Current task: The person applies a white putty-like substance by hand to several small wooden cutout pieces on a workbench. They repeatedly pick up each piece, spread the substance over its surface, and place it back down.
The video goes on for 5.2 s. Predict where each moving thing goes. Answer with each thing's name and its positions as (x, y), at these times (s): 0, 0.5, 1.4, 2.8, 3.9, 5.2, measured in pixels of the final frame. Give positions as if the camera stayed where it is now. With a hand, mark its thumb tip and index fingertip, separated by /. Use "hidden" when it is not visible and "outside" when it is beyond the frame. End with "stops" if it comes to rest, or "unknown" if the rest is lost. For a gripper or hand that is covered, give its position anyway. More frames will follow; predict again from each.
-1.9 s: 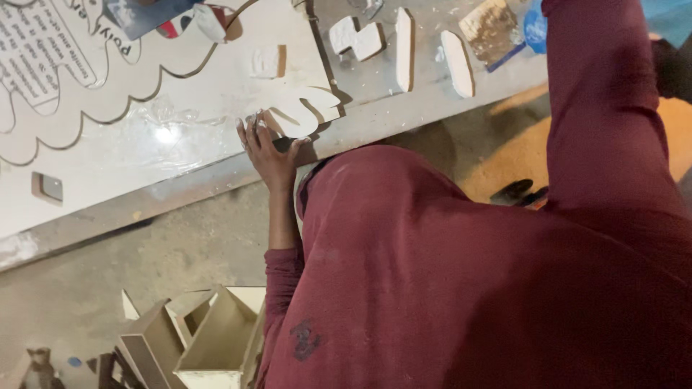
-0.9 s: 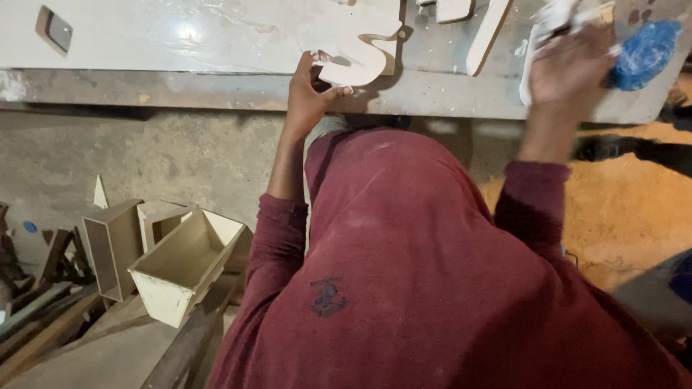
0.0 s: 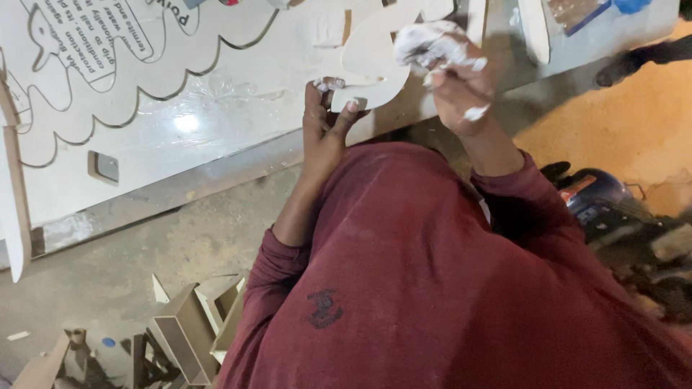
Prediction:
S-shaped white wooden cutout: (372, 56) (368, 40) (357, 77) (368, 83) (366, 83) (378, 82)
left hand: (356, 99)/(341, 81) (345, 85)/(333, 67) (331, 113)/(320, 96) (339, 119)/(327, 100) (351, 130)/(331, 108) (362, 133)/(345, 107)
right hand: (431, 77)/(429, 39) (415, 111)/(416, 64) (419, 107)/(405, 41) (406, 102)/(410, 32) (367, 115)/(388, 42) (376, 170)/(371, 104)

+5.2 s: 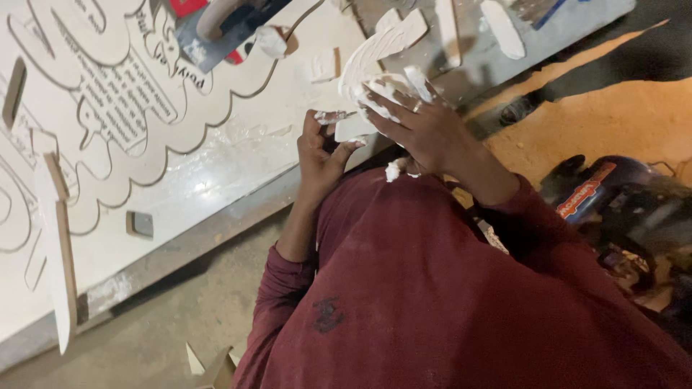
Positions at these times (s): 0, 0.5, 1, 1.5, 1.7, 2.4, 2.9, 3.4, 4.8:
S-shaped white wooden cutout: (368, 86) (399, 75) (403, 75) (401, 77) (399, 77) (387, 71) (379, 72) (372, 75) (386, 75)
left hand: (361, 140)/(340, 116) (384, 129)/(365, 102) (387, 130)/(368, 101) (387, 128)/(367, 105) (385, 131)/(367, 107) (374, 128)/(355, 104) (369, 129)/(348, 105) (367, 125)/(345, 103) (382, 123)/(363, 105)
right hand: (381, 175)/(365, 110) (446, 144)/(441, 88) (460, 151)/(457, 85) (482, 139)/(478, 78) (476, 140)/(477, 75) (463, 137)/(470, 72) (428, 142)/(430, 82) (388, 147)/(387, 81) (410, 134)/(388, 69)

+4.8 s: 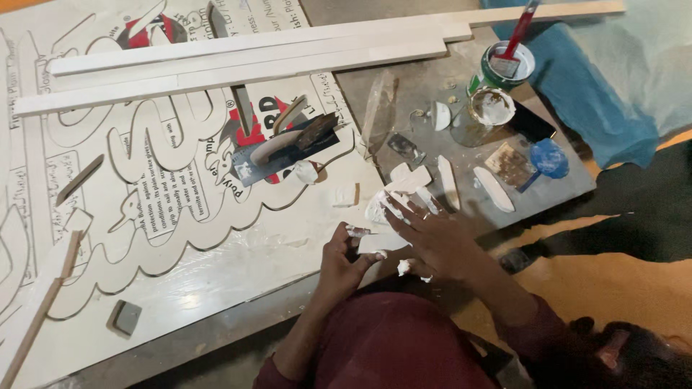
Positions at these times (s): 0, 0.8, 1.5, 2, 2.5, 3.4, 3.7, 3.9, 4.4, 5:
S-shaped white wooden cutout: (389, 214) (386, 213) (381, 209) (381, 202) (375, 192) (373, 196) (382, 197) (363, 192) (373, 185) (399, 193)
left hand: (383, 253)/(367, 235) (381, 255)/(364, 238) (377, 247)/(359, 230) (373, 240)/(356, 226) (372, 234)/(354, 217) (372, 235)/(354, 219) (376, 241)/(360, 222) (368, 233)/(345, 223) (377, 232)/(352, 216) (393, 243)/(374, 214)
right hand: (408, 268)/(392, 209) (410, 262)/(391, 204) (401, 257)/(398, 207) (401, 273)/(403, 218) (401, 270)/(403, 217) (394, 285)/(392, 230) (394, 276)/(396, 224) (390, 279)/(389, 234) (398, 286)/(404, 231) (512, 287)/(486, 213)

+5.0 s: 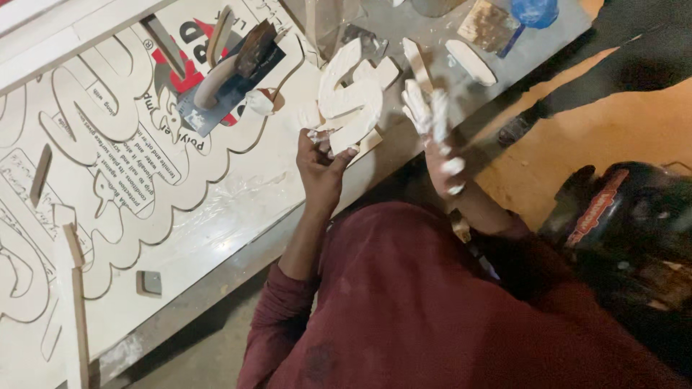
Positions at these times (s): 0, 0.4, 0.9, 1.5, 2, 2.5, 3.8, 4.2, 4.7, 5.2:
S-shaped white wooden cutout: (348, 98) (362, 94) (382, 69) (408, 12) outside (437, 12) (356, 91) (363, 94) (370, 92) (370, 86)
left hand: (355, 151)/(330, 127) (368, 150)/(342, 129) (391, 118)/(365, 106) (432, 67)/(403, 62) (468, 35)/(436, 22) (406, 52)/(398, 45) (333, 103)/(333, 102) (341, 103)/(340, 101) (346, 102)/(346, 101) (347, 100)/(346, 101)
right hand: (461, 164)/(435, 96) (473, 131)/(421, 72) (431, 116)/(429, 96) (442, 75)/(434, 4) outside outside (379, 162)/(361, 116) (384, 128)/(380, 79) (428, 97)/(431, 46) (384, 134)/(381, 86)

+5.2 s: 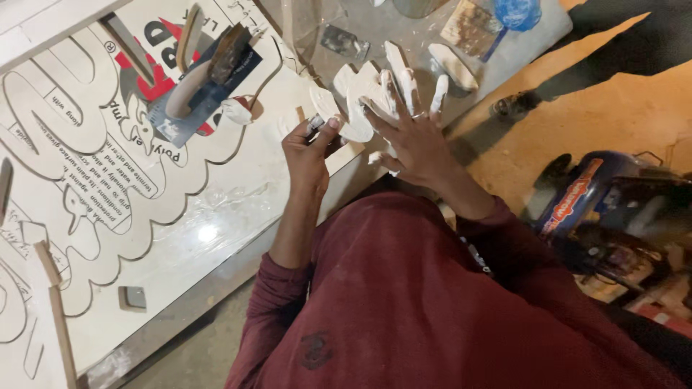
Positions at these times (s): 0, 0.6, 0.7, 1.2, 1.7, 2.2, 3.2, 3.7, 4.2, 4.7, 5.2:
S-shaped white wooden cutout: (357, 108) (355, 101) (352, 100) (347, 102) (336, 112) (336, 116) (339, 110) (343, 107) (335, 104) (343, 111) (342, 125)
left hand: (333, 123)/(332, 124) (335, 118)/(334, 122) (332, 121)/(331, 117) (324, 121)/(323, 121) (313, 124)/(312, 124) (315, 127)/(315, 126) (315, 124)/(315, 123) (320, 123)/(320, 126) (314, 117)/(317, 120) (317, 129)/(316, 131) (315, 135)/(318, 133)
right hand: (374, 158)/(368, 106) (370, 136)/(370, 80) (366, 145)/(364, 87) (357, 142)/(363, 84) (367, 165)/(375, 106) (380, 170)/(378, 114) (385, 171)/(379, 119) (371, 164)/(367, 98) (371, 176)/(367, 119) (401, 148)/(387, 111) (407, 134)/(382, 112)

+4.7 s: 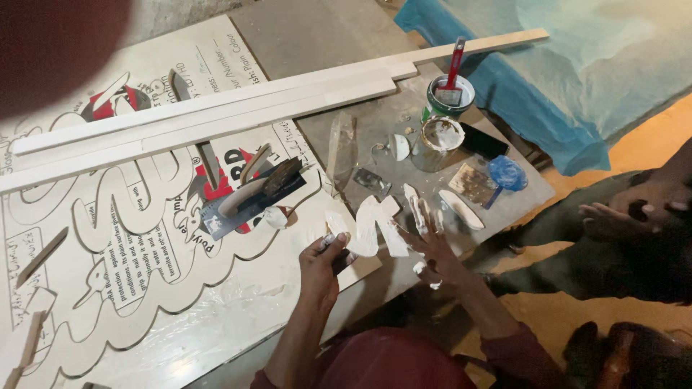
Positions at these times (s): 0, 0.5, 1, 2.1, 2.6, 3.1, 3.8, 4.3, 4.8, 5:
S-shaped white wooden cutout: (367, 226) (365, 237) (361, 238) (349, 237) (342, 246) (335, 237) (327, 243) (342, 252) (347, 255) (351, 257)
left hand: (342, 237)/(341, 239) (340, 242)/(342, 242) (337, 242)/(337, 242) (328, 248)/(327, 250) (320, 253)/(321, 255) (314, 251)/(316, 255) (307, 259)/(309, 259) (322, 267)/(324, 268) (327, 270)/(328, 267) (328, 270)/(329, 267)
right hand: (415, 267)/(403, 233) (420, 256)/(399, 233) (409, 271)/(399, 230) (389, 300)/(382, 251) (393, 295)/(381, 246) (371, 295)/(376, 249) (367, 305)/(373, 253) (366, 291)/(360, 242) (387, 267)/(386, 230) (384, 265)/(384, 225)

